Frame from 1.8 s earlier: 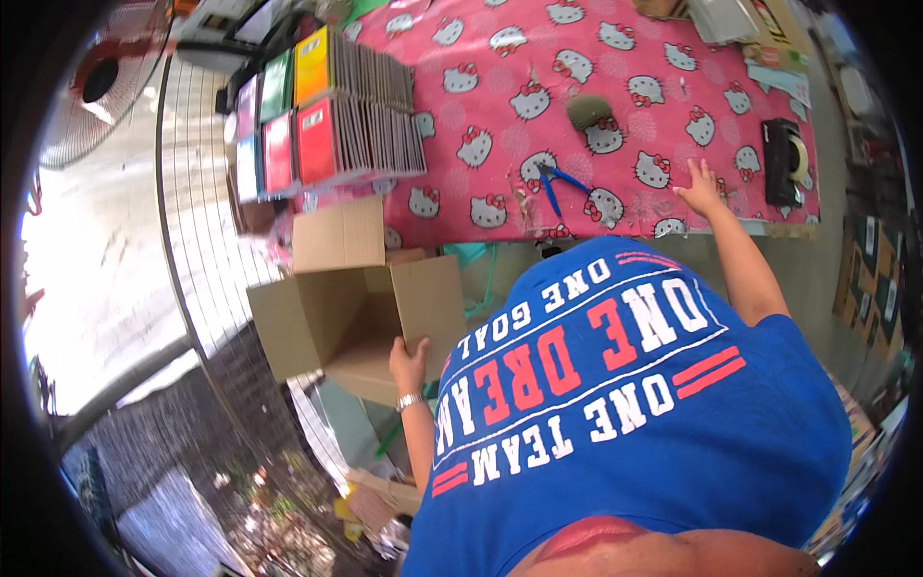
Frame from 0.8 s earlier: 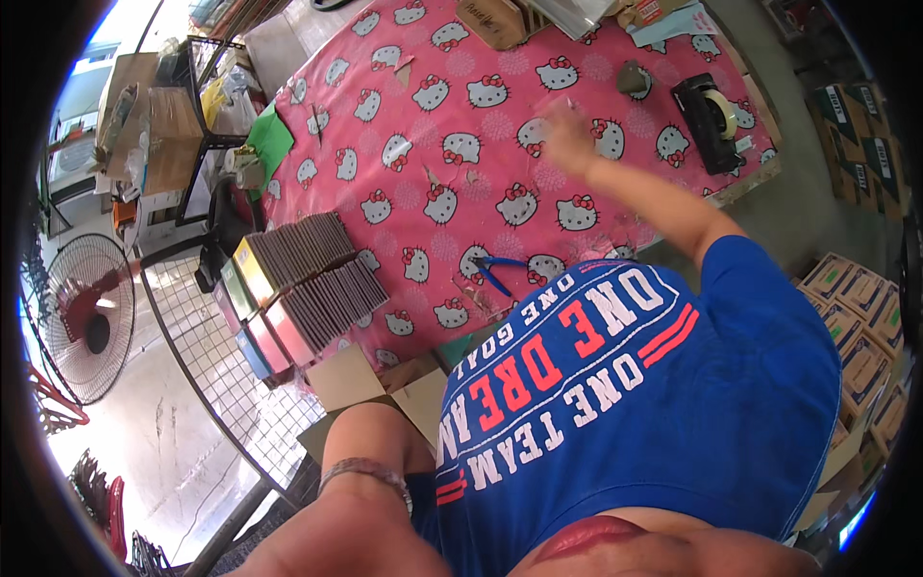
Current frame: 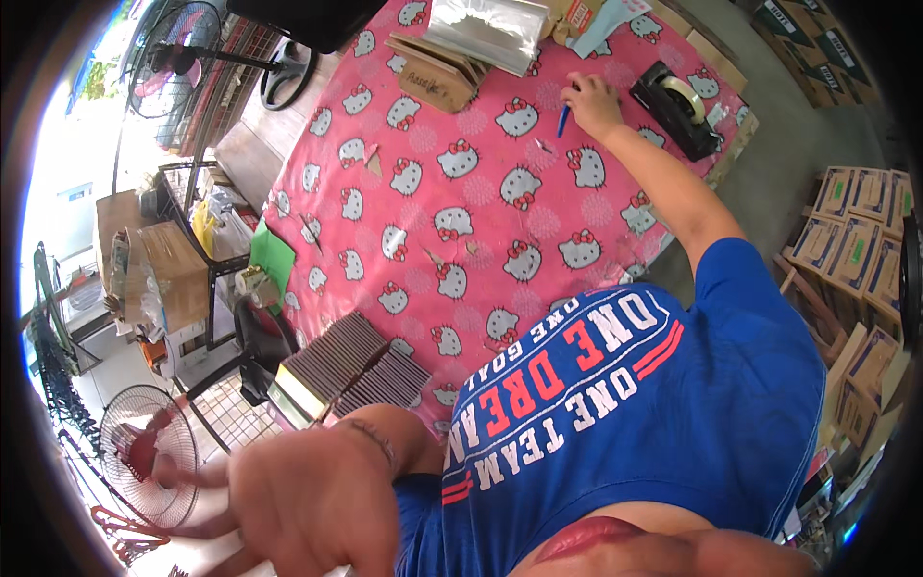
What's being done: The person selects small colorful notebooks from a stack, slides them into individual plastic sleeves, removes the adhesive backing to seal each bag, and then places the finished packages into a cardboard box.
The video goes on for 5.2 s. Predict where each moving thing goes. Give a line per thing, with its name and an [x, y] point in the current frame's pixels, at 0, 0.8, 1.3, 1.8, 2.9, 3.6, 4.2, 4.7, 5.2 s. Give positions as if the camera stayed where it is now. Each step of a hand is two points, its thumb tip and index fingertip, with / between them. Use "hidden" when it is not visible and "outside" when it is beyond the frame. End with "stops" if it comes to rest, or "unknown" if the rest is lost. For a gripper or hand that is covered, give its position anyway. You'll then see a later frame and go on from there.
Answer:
blue-handled pliers: [568, 110] [539, 96] stops
stack of clear plastic sheets: [486, 29] [489, 39] hidden hidden [486, 270] [489, 269] [489, 263] [467, 249] [458, 246]
left hand: outside [512, 274]/[495, 258] [528, 372]/[511, 363] [542, 395]/[538, 400] [450, 312]/[465, 291] [464, 303]/[469, 292] [467, 299]/[474, 286] [451, 295]/[468, 284] [485, 297]/[487, 297]
right hand: [574, 114]/[565, 95] [497, 27]/[499, 20] [362, 183]/[345, 163] [376, 221]/[366, 222] [527, 258]/[512, 246] [507, 219]/[512, 210] [503, 222]/[508, 204] [485, 195]/[480, 201] [464, 235]/[441, 226]

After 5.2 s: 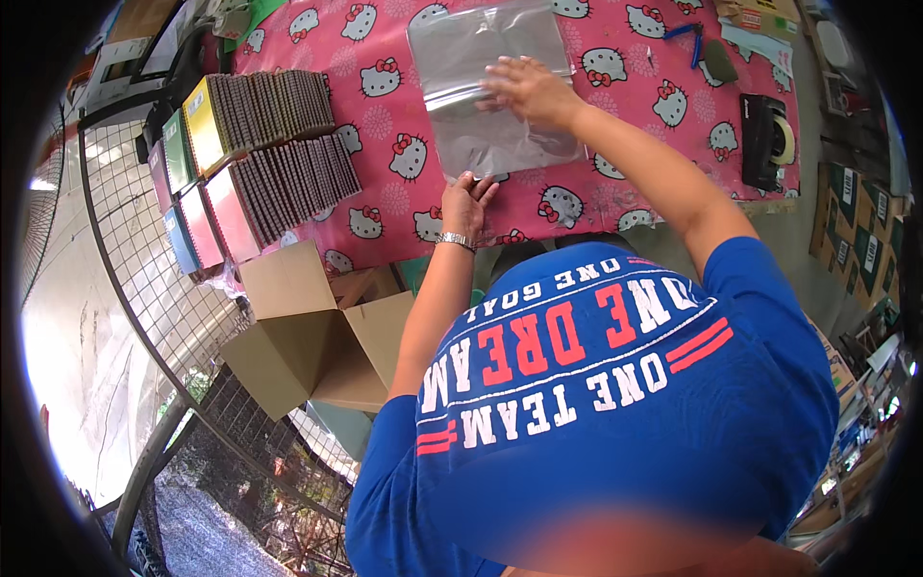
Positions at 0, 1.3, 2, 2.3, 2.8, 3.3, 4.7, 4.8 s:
blue-handled pliers: [689, 39] [689, 39] [689, 39] [697, 35] [438, 175] [431, 189] stops
left hand: [469, 173]/[471, 176] [514, 127]/[495, 95] [522, 150]/[491, 106] [527, 144]/[500, 101] [350, 232]/[299, 223] [150, 203]/[150, 201] [242, 309]/[234, 279] [247, 308]/[241, 279]
right hand: [506, 87]/[490, 58] [521, 72]/[512, 43] [534, 54]/[534, 24] [670, 37]/[693, 43] [476, 190]/[473, 184] [191, 87]/[201, 64] [206, 253]/[186, 184] [212, 232]/[197, 164]

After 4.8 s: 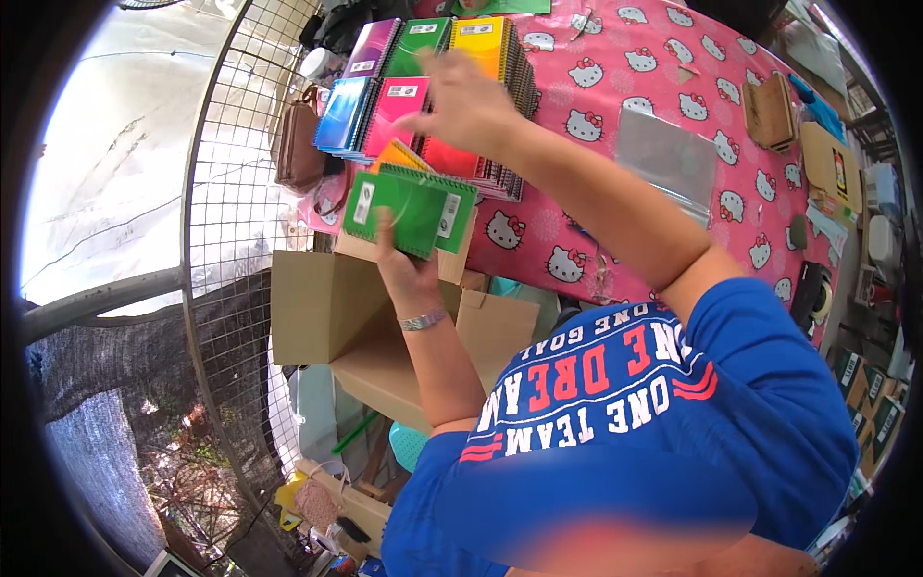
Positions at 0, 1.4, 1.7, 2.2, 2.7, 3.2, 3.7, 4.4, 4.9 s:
bundle of colorful spiral notebooks: [408, 208] [416, 244] [402, 257] [421, 270] [520, 266] [645, 241] [647, 238] [649, 235] [633, 180]
left hand: [382, 221]/[385, 193] [383, 261]/[392, 232] [369, 288]/[380, 245] [404, 291]/[410, 261] [466, 270]/[508, 235] [637, 268]/[634, 214] [625, 261]/[628, 214] [630, 253]/[640, 215] [617, 169]/[607, 150]
right hand: [405, 130]/[432, 67] [350, 112]/[343, 76] [369, 144]/[334, 134] [360, 143]/[353, 144] [513, 174]/[498, 162] [651, 266]/[669, 204] [642, 259]/[666, 222] [657, 262]/[667, 219] [651, 188]/[651, 197]

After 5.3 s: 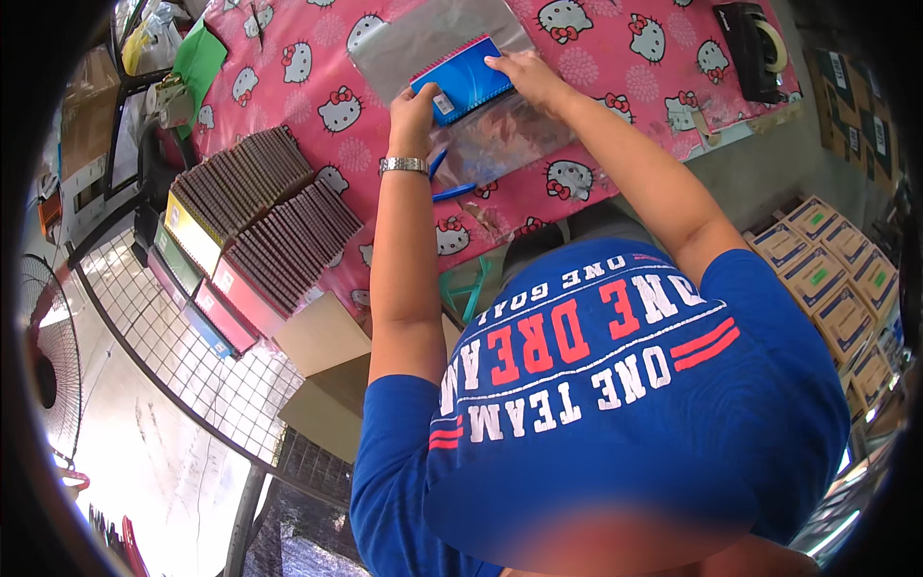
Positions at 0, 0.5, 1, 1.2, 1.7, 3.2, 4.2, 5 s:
clear plastic wrapper sheet: hidden hidden hidden [489, 128] [480, 123] [463, 78] stops
black tape dispenser: [753, 50] [753, 50] [753, 50] [753, 50] [753, 50] [753, 50] [753, 50] [755, 28]
left hand: [435, 87]/[435, 86] [429, 166]/[414, 157] [429, 176]/[420, 169] [425, 181]/[416, 172] [429, 187]/[423, 177] [524, 129]/[498, 91] [451, 88]/[451, 64] [442, 95]/[442, 81]
right hand: [486, 61]/[491, 59] [516, 197]/[502, 184] [524, 205]/[511, 196] [488, 157]/[484, 146] [477, 136]/[477, 126] [438, 16]/[439, 12] [476, 89]/[465, 77] [725, 47]/[756, 43]

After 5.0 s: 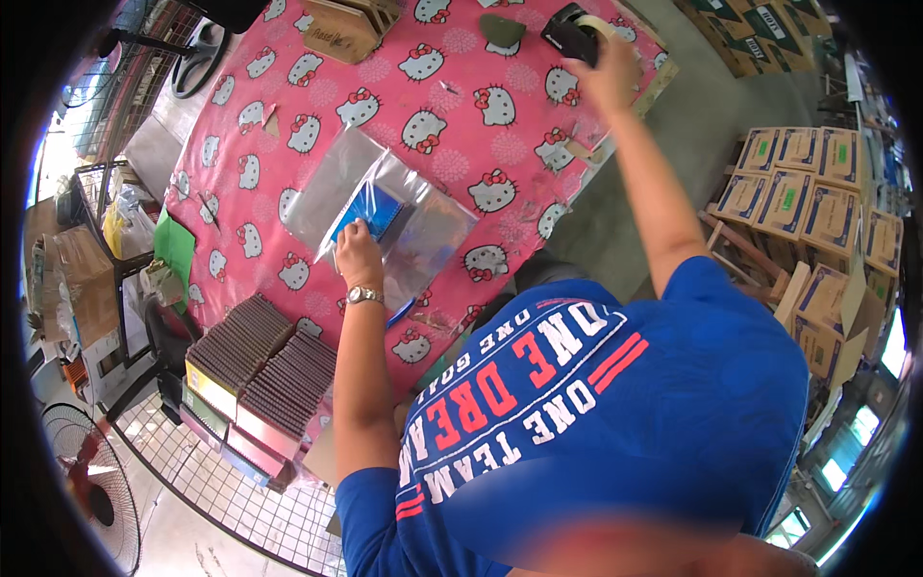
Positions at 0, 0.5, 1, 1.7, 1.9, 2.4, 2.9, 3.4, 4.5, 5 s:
bundle of colorful spiral notebooks: [368, 216] [368, 214] [384, 200] [389, 200] [393, 199] [393, 195] [392, 173] [487, 149] [485, 160] [474, 158]
clear plastic wrapper sheet: [372, 212] [369, 208] [386, 197] [381, 203] [384, 204] [387, 197] [391, 174] [488, 145] [486, 153] [473, 151]
black tape dispenser: [580, 36] [507, 30] [490, 36] stops
left hand: [364, 229]/[361, 217] [389, 236]/[363, 214] [395, 227]/[377, 205] [397, 222]/[389, 205] [402, 224]/[392, 206] [386, 238]/[369, 223] [325, 138]/[368, 152] [424, 175]/[447, 150] [467, 178]/[471, 149] [477, 177]/[467, 167]
right hand: [572, 71]/[597, 47] [525, 80]/[550, 55] [528, 50]/[528, 54] [374, 199]/[384, 194] [396, 205]/[405, 193] [410, 194]/[412, 167] [426, 206]/[420, 168] [520, 177]/[514, 135] [505, 155]/[500, 145] [489, 165]/[496, 156]

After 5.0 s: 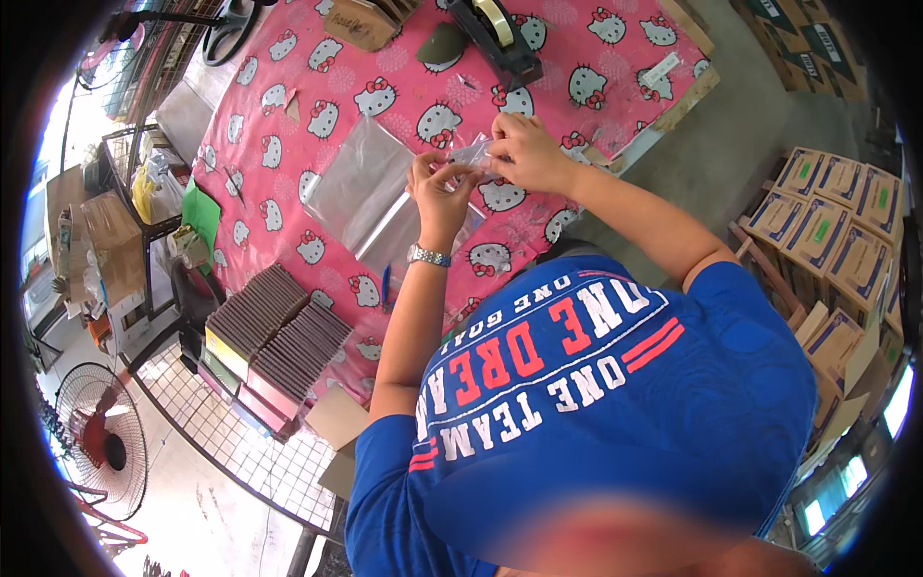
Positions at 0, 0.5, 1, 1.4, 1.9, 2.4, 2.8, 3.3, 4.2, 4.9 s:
clear plastic wrapper sheet: [473, 154] [483, 156] [485, 159] [485, 160] [467, 157] [486, 168] [486, 169] [488, 165] [479, 166] [487, 171]
left hand: [478, 178]/[468, 168] [471, 167]/[463, 145] [474, 165]/[470, 144] [470, 167]/[448, 137] [482, 220]/[481, 212] [487, 188]/[454, 153] [429, 164]/[431, 145] [475, 161]/[480, 145] [474, 174]/[469, 166] [475, 172]/[477, 154]
right hand: [489, 168]/[496, 159] [523, 59]/[524, 66] [484, 146]/[492, 124] [481, 128]/[492, 110] [479, 185]/[446, 146] [514, 187]/[505, 142] [533, 141]/[520, 117] [498, 160]/[493, 152] [494, 161]/[499, 158] [533, 104]/[536, 106]

